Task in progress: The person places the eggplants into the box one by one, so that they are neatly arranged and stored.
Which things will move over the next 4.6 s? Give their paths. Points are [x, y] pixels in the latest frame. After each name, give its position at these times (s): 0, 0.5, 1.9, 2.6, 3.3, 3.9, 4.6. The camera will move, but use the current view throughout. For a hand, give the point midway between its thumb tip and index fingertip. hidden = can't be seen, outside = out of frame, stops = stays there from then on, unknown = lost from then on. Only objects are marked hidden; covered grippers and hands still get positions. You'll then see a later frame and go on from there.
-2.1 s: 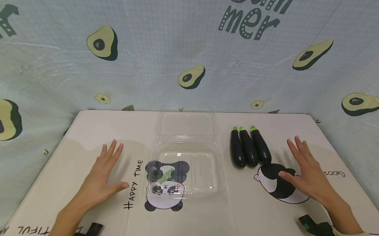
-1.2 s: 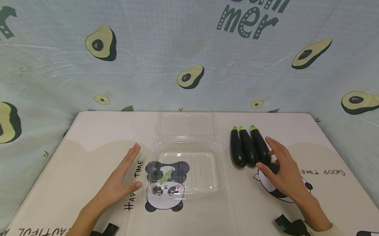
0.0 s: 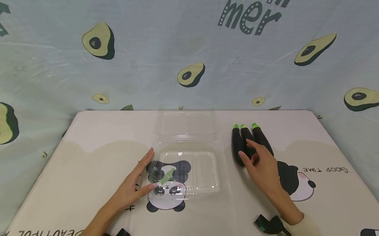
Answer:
dark purple eggplant with green stem: [237, 146] [238, 146] [234, 144] [233, 143] [236, 135] [230, 133] [208, 139]
right hand: [240, 148] [235, 154] [231, 156] [233, 154] [241, 147] [236, 145] [220, 149]

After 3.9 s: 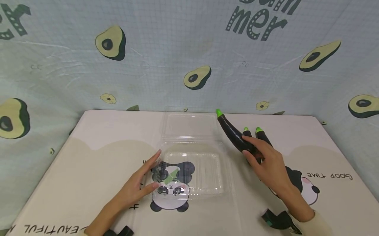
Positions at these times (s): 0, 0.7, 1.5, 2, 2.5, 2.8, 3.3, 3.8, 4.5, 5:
dark purple eggplant with green stem: [235, 135] [213, 141] [196, 157] [194, 160] [192, 160] [190, 158] stops
right hand: [241, 147] [225, 150] [209, 161] [204, 163] [202, 162] stops

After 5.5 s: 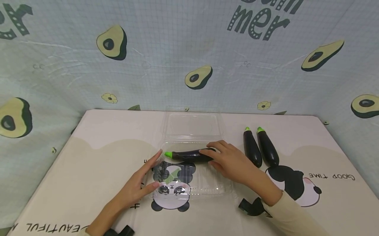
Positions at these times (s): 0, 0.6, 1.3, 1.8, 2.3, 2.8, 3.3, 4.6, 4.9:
right hand: [202, 158] [221, 148] [244, 147] [253, 148] [248, 150] stops

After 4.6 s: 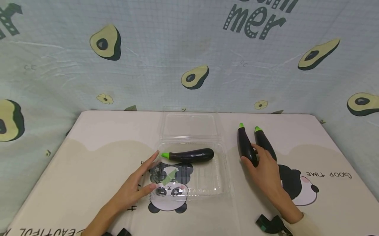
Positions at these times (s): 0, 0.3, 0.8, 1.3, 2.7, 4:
dark purple eggplant with green stem: [246, 145] [248, 143] [253, 139] [252, 135] [211, 147] [193, 166]
right hand: [245, 151] [247, 150] [251, 145] [252, 142] [219, 154] [202, 170]

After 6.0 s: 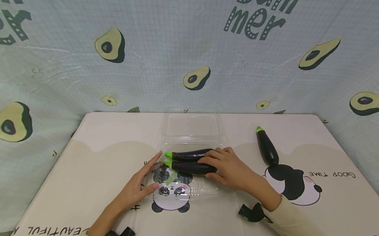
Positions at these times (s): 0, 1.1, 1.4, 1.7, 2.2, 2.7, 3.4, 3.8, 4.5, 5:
right hand: [199, 170] [200, 169] [200, 169] [200, 169] [200, 168] [204, 162] [224, 147] [239, 142] [257, 145] [268, 146]

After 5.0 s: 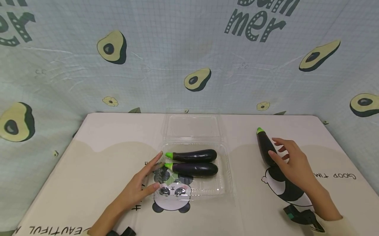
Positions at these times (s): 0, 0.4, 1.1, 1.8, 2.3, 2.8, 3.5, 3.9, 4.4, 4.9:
dark purple eggplant with green stem: [266, 147] [266, 147] [264, 146] [262, 146] [261, 146] [261, 146] [259, 144] [258, 142] [253, 142] [245, 141]
right hand: [268, 146] [270, 149] [266, 150] [265, 151] [264, 151] [264, 152] [262, 152] [261, 150] [257, 150] [249, 149]

